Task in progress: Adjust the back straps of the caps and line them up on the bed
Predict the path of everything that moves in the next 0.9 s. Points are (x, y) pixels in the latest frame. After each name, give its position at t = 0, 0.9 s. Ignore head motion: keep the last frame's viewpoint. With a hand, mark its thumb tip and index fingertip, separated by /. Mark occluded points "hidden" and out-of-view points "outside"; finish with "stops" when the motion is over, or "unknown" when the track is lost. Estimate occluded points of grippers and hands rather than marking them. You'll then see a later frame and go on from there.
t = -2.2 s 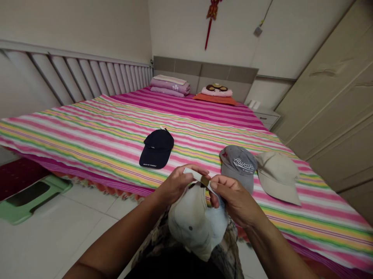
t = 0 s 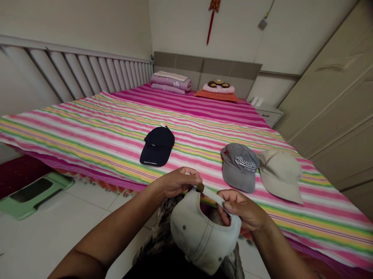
left hand: (203, 181)/(198, 185) (205, 190)/(199, 179)
right hand: (224, 205)/(221, 212) (229, 201)/(228, 209)

